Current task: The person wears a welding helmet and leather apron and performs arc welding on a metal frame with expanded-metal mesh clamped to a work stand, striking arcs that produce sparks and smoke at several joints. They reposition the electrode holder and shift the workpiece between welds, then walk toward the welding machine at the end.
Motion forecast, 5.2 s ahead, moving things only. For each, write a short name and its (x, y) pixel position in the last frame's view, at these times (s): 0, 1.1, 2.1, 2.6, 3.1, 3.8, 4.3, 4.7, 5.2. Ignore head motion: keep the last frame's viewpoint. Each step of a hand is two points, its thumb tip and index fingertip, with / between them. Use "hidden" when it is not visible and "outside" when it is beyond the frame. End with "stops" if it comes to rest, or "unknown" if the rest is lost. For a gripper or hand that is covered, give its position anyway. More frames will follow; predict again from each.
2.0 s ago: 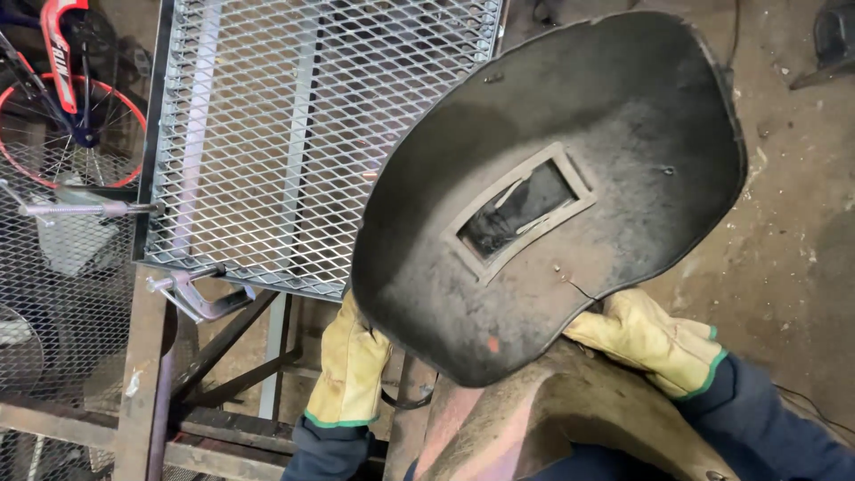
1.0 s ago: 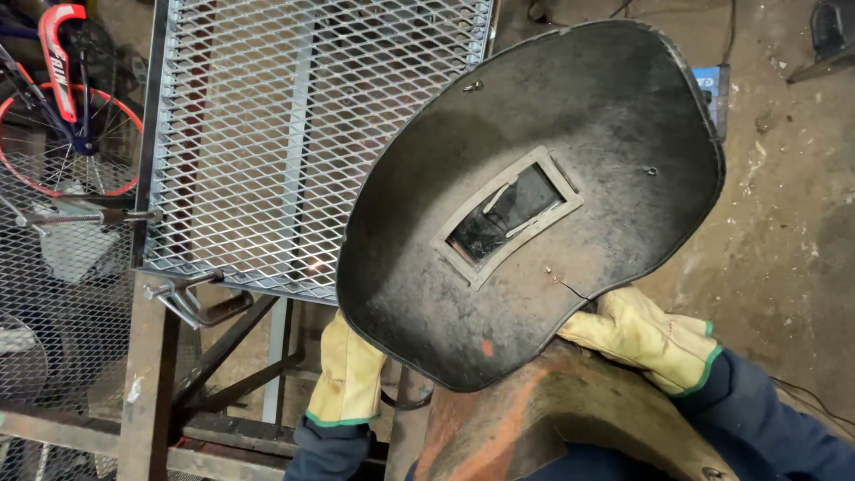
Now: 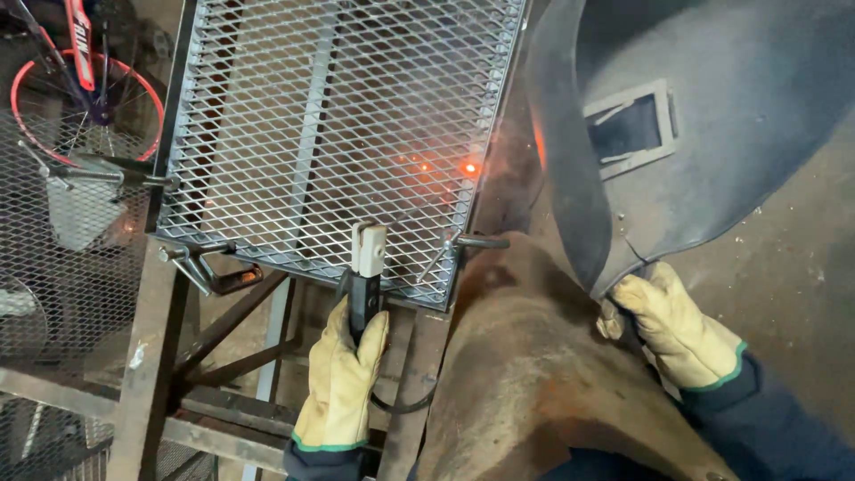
black handheld welding shield: (655, 127) (565, 202) (525, 231) (527, 231) (655, 120) (564, 11) (520, 14) (545, 39) (614, 74)
black and white electrode holder: (365, 283) (370, 285) hidden hidden (335, 287) (389, 361) (469, 396) (469, 394) (457, 401)
left hand: (381, 319)/(354, 295) (389, 319)/(370, 287) (379, 266)/(367, 254) (384, 299)/(367, 283) (360, 312)/(354, 305) (420, 360)/(423, 361) (500, 384)/(497, 386) (502, 398)/(484, 398) (488, 417)/(459, 402)
right hand: (617, 281)/(607, 289) (572, 327)/(558, 309) (556, 337)/(541, 307) (560, 337)/(543, 304) (617, 285)/(607, 294) (615, 156)/(625, 172) (611, 146)/(628, 166) (613, 201)/(627, 220) (631, 250)/(624, 264)

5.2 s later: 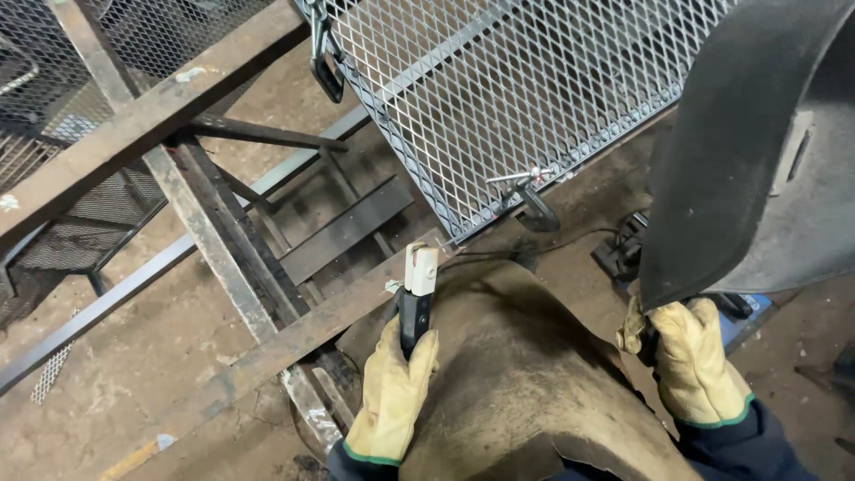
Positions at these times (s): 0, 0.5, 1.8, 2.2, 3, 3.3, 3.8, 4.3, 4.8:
black handheld welding shield: (761, 147) (747, 163) (595, 236) (595, 229) (598, 224) (646, 197) (738, 161) (668, 2) outside
black and white electrode holder: (415, 307) (454, 307) hidden hidden hidden (473, 291) (428, 341) (438, 328) (437, 331)
left hand: (433, 335)/(413, 313) (463, 332)/(443, 297) (444, 372)/(445, 347) (440, 362)/(444, 335) (450, 355)/(453, 325) (477, 314)/(466, 284) (446, 350)/(427, 334) (472, 328)/(454, 322) (473, 331)/(455, 332)
right hand: (651, 296)/(630, 309) (640, 321)/(623, 321) (594, 356)/(585, 330) (596, 354)/(588, 332) (595, 350)/(586, 324) (614, 338)/(610, 337) (665, 272)/(653, 269) (672, 169)/(665, 192) (641, 117)/(617, 122)

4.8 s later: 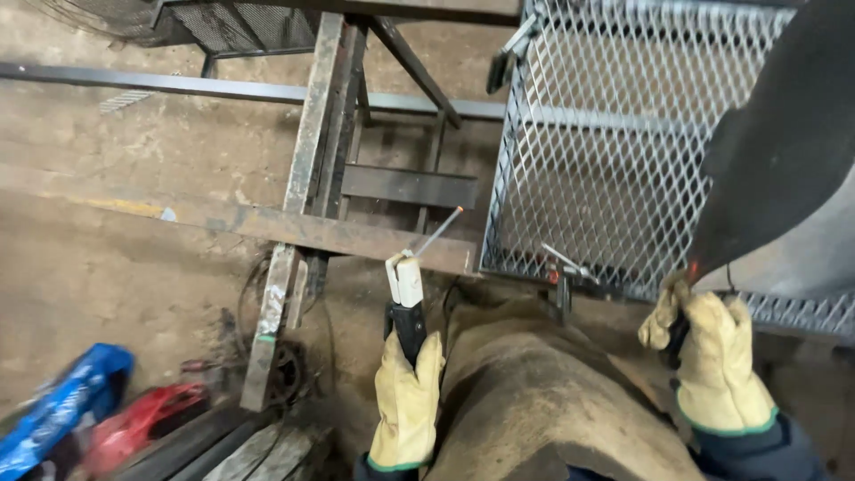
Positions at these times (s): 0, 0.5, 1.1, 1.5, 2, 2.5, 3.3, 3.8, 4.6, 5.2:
black handheld welding shield: (785, 154) (729, 104) (768, 56) (752, 49) (716, 74) (597, 205) (588, 207) (595, 203) (699, 74) (676, 80)
black and white electrode holder: (409, 315) (423, 297) (472, 299) (480, 277) (477, 267) hidden hidden hidden (475, 309) (474, 317)
left hand: (433, 339)/(419, 328) (441, 321)/(417, 297) (498, 326)/(468, 309) (504, 302)/(475, 287) (501, 294)/(470, 277) (503, 293)/(474, 275) (527, 292)/(504, 271) (520, 300)/(496, 277) (500, 335)/(469, 318) (503, 345)/(463, 328)
right hand: (692, 305)/(671, 293) (665, 267)/(650, 268) (721, 171)/(707, 181) (717, 192)/(694, 198) (698, 232)/(685, 248) (651, 291)/(636, 291) (644, 294)/(636, 296) (687, 278)/(674, 281) (702, 226)/(674, 228) (703, 226)/(668, 232)

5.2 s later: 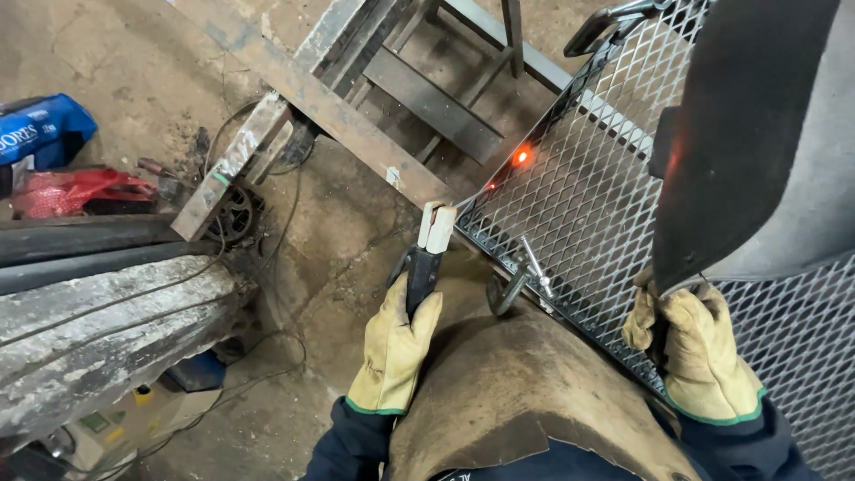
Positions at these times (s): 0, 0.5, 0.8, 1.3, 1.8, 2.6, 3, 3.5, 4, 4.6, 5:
black handheld welding shield: (755, 140) (729, 157) (671, 175) (570, 240) (563, 247) (561, 248) (562, 246) (742, 158) (740, 252) (705, 399) (727, 385)
black and white electrode holder: (425, 262) (423, 271) (424, 268) hidden hidden hidden hidden (408, 283) (361, 271) (352, 248) (376, 246)
left hand: (436, 299)/(410, 266) (433, 308)/(412, 274) (435, 306)/(412, 274) (431, 301)/(411, 271) (405, 284)/(391, 263) (426, 272)/(406, 246) (431, 295)/(407, 266) (424, 318)/(395, 288) (368, 307)/(358, 277) (341, 291)/(345, 259) (364, 287)/(363, 258)
right hand: (676, 294)/(641, 281) (642, 319)/(637, 337) (633, 325)/(627, 346) (580, 353)/(568, 340) (577, 353)/(568, 340) (582, 357)/(573, 341) (580, 357)/(565, 337) (666, 301)/(646, 304) (629, 341)/(606, 313) (552, 409)/(547, 394) (594, 411)/(580, 390)

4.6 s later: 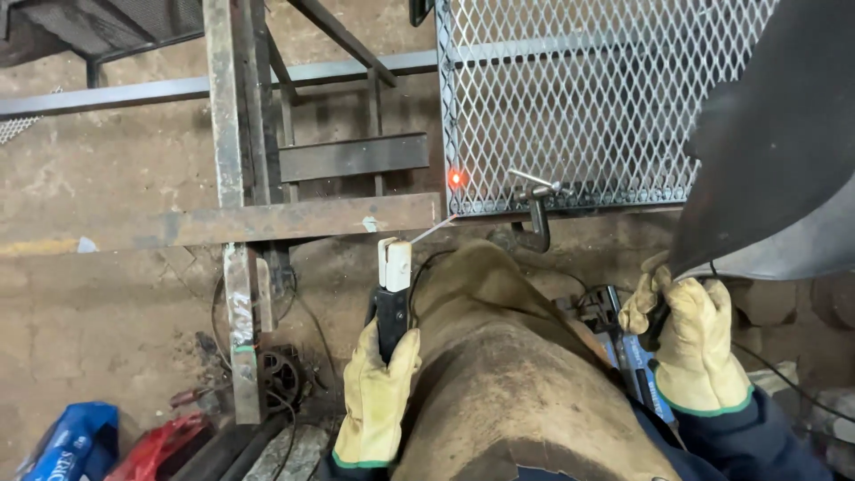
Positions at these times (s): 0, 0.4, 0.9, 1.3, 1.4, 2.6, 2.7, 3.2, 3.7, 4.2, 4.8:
black handheld welding shield: (778, 147) (780, 125) (762, 168) (709, 289) (705, 303) (647, 346) (642, 341) (513, 289) (507, 284) stops
black and white electrode holder: (393, 299) (409, 281) (422, 233) (393, 201) (394, 199) (401, 194) (402, 195) hidden hidden hidden hidden
left hand: (414, 339)/(395, 313) (429, 321)/(407, 300) (426, 273)/(411, 241) (372, 243)/(372, 208) (370, 237)/(373, 203) (374, 225)/(375, 187) (374, 225)/(378, 188) (352, 229)/(368, 203) (326, 251)/(350, 223) (325, 260)/(351, 231) (325, 258)/(351, 231)
right hand: (666, 272)/(649, 267) (700, 244)/(670, 241) (664, 277)/(647, 294) (571, 341)/(559, 348) (563, 347)/(556, 349) (483, 376)/(468, 386) (471, 384)/(459, 394) (443, 362)/(453, 347) (440, 360)/(435, 354) (438, 363)/(441, 355) (437, 387)/(431, 352)

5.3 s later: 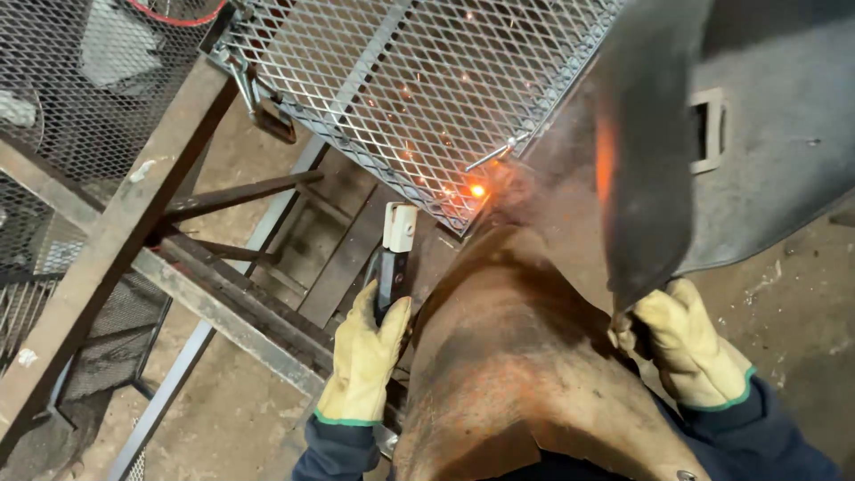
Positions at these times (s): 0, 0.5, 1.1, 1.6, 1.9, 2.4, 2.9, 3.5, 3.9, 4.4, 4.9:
black handheld welding shield: (708, 136) (680, 145) (685, 153) (680, 154) (676, 161) (575, 215) (542, 238) (547, 237) (553, 243) (651, 182) (741, 166)
black and white electrode holder: (394, 261) (399, 272) (402, 272) (405, 268) (412, 264) hidden hidden hidden hidden (406, 263) (396, 279)
left hand: (406, 303)/(377, 280) (407, 316)/(379, 288) (408, 315)/(380, 288) (412, 313)/(381, 287) (420, 308)/(392, 281) (433, 290)/(407, 267) (433, 280)/(406, 259) (408, 252)/(388, 240) (434, 288)/(402, 267) (423, 304)/(389, 285) (415, 321)/(389, 299)
right hand: (634, 302)/(623, 319) (624, 299)/(616, 326) (627, 301)/(616, 320) (624, 312)/(615, 332) (619, 305)/(611, 331) (579, 334)/(565, 313) (575, 345)/(568, 315) (578, 346)/(568, 314) (588, 352)/(576, 318) (619, 331)/(605, 327) (668, 309)/(654, 307)

